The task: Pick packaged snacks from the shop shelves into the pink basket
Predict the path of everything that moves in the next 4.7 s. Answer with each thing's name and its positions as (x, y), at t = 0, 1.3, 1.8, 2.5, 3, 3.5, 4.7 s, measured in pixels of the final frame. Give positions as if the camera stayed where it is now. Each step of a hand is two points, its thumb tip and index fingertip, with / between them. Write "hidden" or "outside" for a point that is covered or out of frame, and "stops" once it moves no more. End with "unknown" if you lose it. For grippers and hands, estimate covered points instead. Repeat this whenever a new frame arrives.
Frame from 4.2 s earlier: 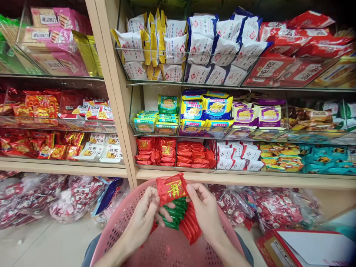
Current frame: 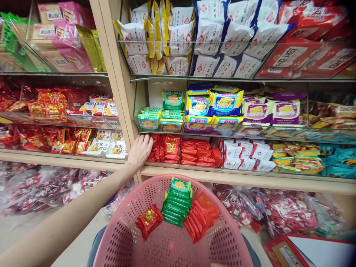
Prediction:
pink plastic basket: hidden hidden hidden (172, 233) (174, 225) (173, 229) (173, 241)
red snack packet with gold print: (150, 142) (152, 216) (151, 213) (149, 211) (149, 211) (149, 211) hidden
red snack packet with gold print: (172, 145) (172, 145) (172, 145) (172, 145) (170, 146) (170, 148) (148, 201)
left hand: (148, 144)/(151, 139) (157, 217)/(153, 212) (149, 211)/(146, 210) (119, 199)/(119, 204) (122, 211)/(122, 210) (121, 205)/(122, 208) (122, 206)/(122, 210)

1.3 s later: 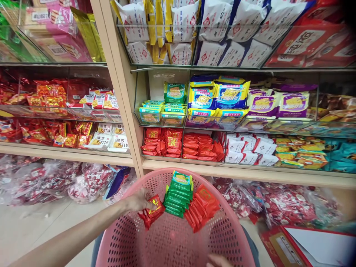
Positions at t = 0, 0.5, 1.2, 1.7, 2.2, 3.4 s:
pink plastic basket: hidden hidden (174, 223) (176, 217) (175, 220) (175, 230)
red snack packet with gold print: (174, 139) (174, 139) (174, 139) (172, 140) (172, 142) (152, 193)
left hand: (159, 209)/(154, 204) (151, 202)/(148, 202) (122, 191)/(122, 196) (124, 202)/(125, 201) (124, 197)/(124, 200) (125, 198)/(124, 202)

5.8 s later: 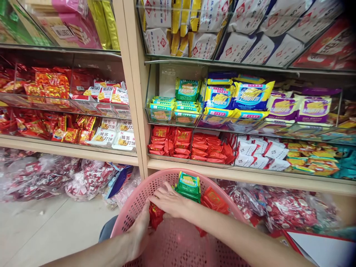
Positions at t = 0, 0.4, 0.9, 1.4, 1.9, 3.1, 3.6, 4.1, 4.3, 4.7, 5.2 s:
red snack packet with gold print: (156, 209) (157, 208) (156, 203) (154, 201) (154, 201) (153, 198) (153, 198) (153, 198) (153, 198) hidden hidden
red snack packet with gold print: (183, 136) (183, 136) (183, 136) (183, 136) (183, 136) (182, 135) (182, 136) (181, 141) (172, 154) (153, 192) (153, 197)
right hand: (163, 218)/(149, 200) (165, 217)/(150, 195) (165, 214)/(155, 193) (162, 212)/(153, 190) (165, 210)/(149, 185) (187, 141)/(181, 130) (186, 142)/(183, 135) (184, 144)/(181, 138) (170, 159)/(168, 152) (152, 193)/(151, 185) (151, 191)/(157, 184)

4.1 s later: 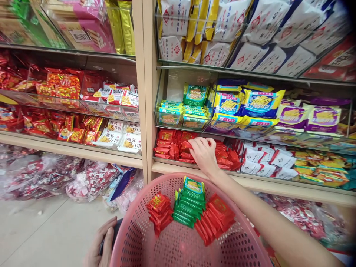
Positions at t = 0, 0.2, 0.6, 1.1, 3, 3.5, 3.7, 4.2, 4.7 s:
red snack packet with gold print: (188, 145) (180, 158) (158, 196) (158, 201) (158, 199) (158, 199) (158, 199) (158, 199) hidden
red snack packet with gold print: hidden (188, 138) (188, 138) (188, 138) (184, 139) (180, 140) (181, 141) (169, 189) (169, 204)
right hand: (191, 148)/(188, 142) (178, 163)/(175, 156) (158, 197)/(157, 189) (155, 196)/(161, 188) (176, 135)/(174, 136) (173, 134)/(173, 136) (173, 135)/(174, 138) (173, 171)/(175, 176) (177, 202)/(183, 208)

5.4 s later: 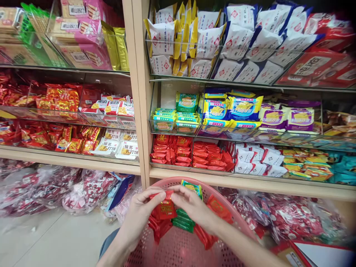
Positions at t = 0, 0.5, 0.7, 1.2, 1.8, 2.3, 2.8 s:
red snack packet with gold print: (165, 207) (163, 211) (164, 216) (163, 196) (158, 193) (158, 199) (158, 200)
left hand: (166, 194)/(168, 193) (160, 193)/(160, 196) (164, 199)/(163, 200) (159, 180)/(156, 183) (149, 185)/(146, 182) (145, 196)/(151, 196) (145, 197)/(148, 201)
right hand: (169, 197)/(166, 193) (169, 212)/(169, 211) (171, 217)/(172, 216) (175, 187)/(174, 191) (166, 185)/(166, 187) (164, 188)/(164, 191) (164, 187)/(163, 192)

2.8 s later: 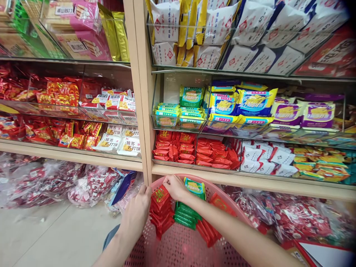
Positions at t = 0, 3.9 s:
red snack packet with gold print: (160, 196) (186, 185)

